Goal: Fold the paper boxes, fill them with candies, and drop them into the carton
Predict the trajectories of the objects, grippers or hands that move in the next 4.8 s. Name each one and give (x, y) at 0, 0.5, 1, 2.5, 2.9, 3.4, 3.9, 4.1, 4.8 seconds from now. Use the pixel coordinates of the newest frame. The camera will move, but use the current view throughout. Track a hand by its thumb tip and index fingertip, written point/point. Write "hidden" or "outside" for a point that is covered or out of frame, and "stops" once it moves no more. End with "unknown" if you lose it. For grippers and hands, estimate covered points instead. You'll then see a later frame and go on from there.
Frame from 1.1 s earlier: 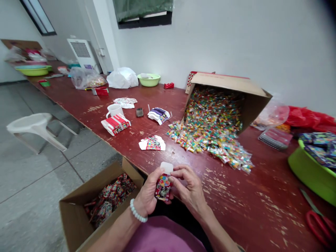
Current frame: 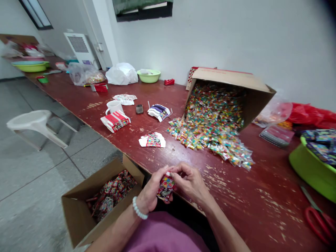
colorful printed paper box: (166, 187) (162, 181) (109, 174) hidden hidden hidden hidden hidden hidden
colorful printed paper box: (153, 141) (153, 141) (153, 141) (167, 161) (165, 179) (168, 176) (175, 178) (173, 183) (170, 184)
left hand: (168, 167)/(178, 172) (163, 162)/(168, 167) (119, 172)/(117, 166) (165, 163)/(167, 161) (171, 188)/(175, 188) (181, 179)/(181, 177) (177, 175)/(173, 163) (174, 171)/(175, 170) (170, 163)/(181, 166)
right hand: (172, 174)/(170, 175) (165, 191)/(161, 165) (159, 155)/(159, 147) (177, 155)/(176, 156) (171, 163)/(168, 157) (176, 170)/(172, 169) (181, 168)/(180, 164) (180, 168)/(180, 169) (178, 171)/(176, 175)

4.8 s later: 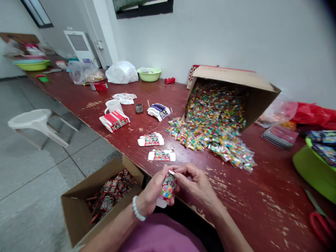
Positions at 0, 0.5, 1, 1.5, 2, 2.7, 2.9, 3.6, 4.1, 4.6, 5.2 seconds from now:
colorful printed paper box: (167, 188) (168, 188) (166, 179) (148, 203) (135, 194) (161, 183) (166, 184) (170, 184) (170, 184) (171, 185) (173, 186)
clear packet of colorful candies: hidden hidden hidden (184, 152) (183, 169) (182, 171) (182, 174) (183, 177) (184, 178) (186, 179) (237, 193)
left hand: (168, 165)/(180, 168) (169, 167)/(181, 168) (171, 168)/(173, 163) (153, 202)/(156, 187) (136, 197)/(136, 190) (169, 184)/(170, 177) (173, 185)/(172, 182) (178, 184)/(178, 178) (179, 186)/(180, 179) (179, 186)/(180, 181) (183, 187)/(180, 179)
right hand: (176, 174)/(174, 177) (175, 173)/(174, 176) (180, 158)/(176, 158) (182, 155)/(180, 152) (186, 166)/(187, 163) (188, 165)/(191, 164) (189, 168)/(191, 167) (190, 174)/(189, 171) (191, 175)/(189, 174) (193, 176)/(188, 177) (244, 189)/(242, 192)

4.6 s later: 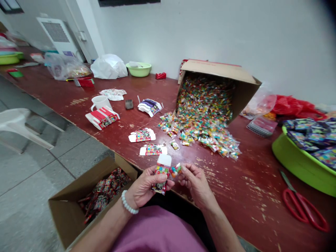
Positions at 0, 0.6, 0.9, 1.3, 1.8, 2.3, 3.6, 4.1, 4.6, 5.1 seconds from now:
colorful printed paper box: (161, 177) (163, 178) (161, 176) (161, 174) (157, 176) (167, 177) (163, 184) (166, 186) (166, 189) (156, 181)
clear packet of colorful candies: (175, 170) (222, 180) (228, 182) (240, 189) stops
clear packet of colorful candies: hidden hidden hidden hidden (216, 147) (198, 159) hidden hidden hidden hidden
left hand: (169, 177)/(170, 172) (173, 178)/(171, 171) (172, 178)/(168, 169) (172, 176)/(168, 168) (168, 176)/(163, 169) (177, 179)/(174, 174) (170, 168)/(172, 168) (175, 172)/(176, 167) (174, 172)/(176, 171) (159, 163)/(164, 160)
right hand: (182, 166)/(178, 168) (229, 175)/(228, 179) (236, 178)/(232, 181) (250, 179)/(247, 176) (218, 151)/(215, 147) (200, 156)/(202, 153) (169, 175)/(171, 168) (173, 176)/(172, 175) (173, 177)/(170, 178) (155, 192)/(158, 165)

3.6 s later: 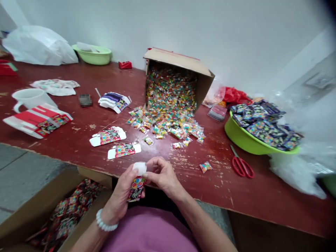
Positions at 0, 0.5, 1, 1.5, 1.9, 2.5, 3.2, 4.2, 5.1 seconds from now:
colorful printed paper box: (136, 187) (140, 188) (141, 191) (129, 186) (94, 200) hidden hidden hidden hidden
colorful printed paper box: (124, 150) (124, 150) (124, 150) (124, 150) (124, 150) (122, 159) (113, 211) (126, 179) (127, 194)
left hand: (142, 168)/(145, 166) (148, 170)/(150, 164) (147, 170)/(151, 168) (130, 166)/(136, 160) (94, 180)/(102, 173) (10, 199)/(10, 191) (110, 232)/(125, 226) (133, 186)/(133, 179) (127, 179)/(125, 170)
right hand: (141, 176)/(144, 167) (146, 175)/(146, 175) (147, 176)/(144, 178) (130, 197)/(129, 168) (95, 216)/(91, 186) (117, 164)/(123, 154) (119, 206)/(114, 213) (128, 176)/(130, 180) (132, 174)/(134, 172)

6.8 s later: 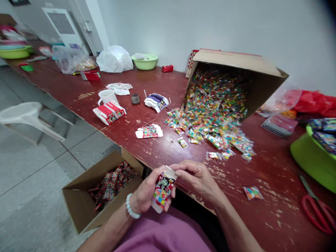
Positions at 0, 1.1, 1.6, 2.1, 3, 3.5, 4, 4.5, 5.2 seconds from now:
colorful printed paper box: (163, 190) (166, 191) (165, 192) (165, 187) (133, 204) (155, 187) (155, 183) (155, 188) (157, 190)
clear packet of colorful candies: (183, 143) (183, 143) (183, 143) (183, 143) (168, 156) (164, 173) hidden hidden hidden
left hand: (164, 165)/(179, 168) (166, 168)/(175, 166) (167, 168)/(174, 166) (167, 166)/(175, 165) (138, 208)/(142, 199) (160, 191)/(163, 180) (155, 165)/(164, 165) (159, 168)/(164, 159) (157, 164)/(171, 163)
right hand: (176, 172)/(171, 172) (169, 174)/(173, 177) (167, 176)/(173, 180) (168, 179)/(167, 176) (172, 155)/(171, 156) (163, 175)/(160, 166) (170, 171)/(167, 168) (162, 178)/(163, 167) (160, 176)/(162, 179)

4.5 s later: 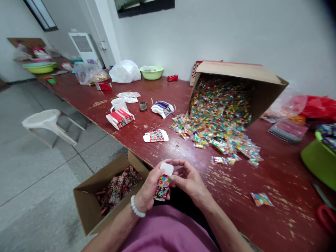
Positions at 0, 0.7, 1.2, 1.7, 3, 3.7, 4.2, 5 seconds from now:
colorful printed paper box: (155, 136) (155, 136) (155, 136) (155, 136) (166, 182) (166, 176) (174, 169) (173, 180)
left hand: (166, 168)/(170, 160) (164, 164)/(177, 165) (165, 166)/(171, 163) (138, 166)/(141, 164) (169, 188)/(179, 185) (178, 177)/(180, 175) (177, 172)/(170, 153) (174, 169)/(176, 164)
right hand: (169, 176)/(170, 168) (168, 175)/(169, 178) (159, 199)/(163, 172) (151, 190)/(155, 161) (173, 162)/(172, 158) (174, 168)/(169, 169) (182, 163)/(182, 157) (180, 166)/(180, 160)

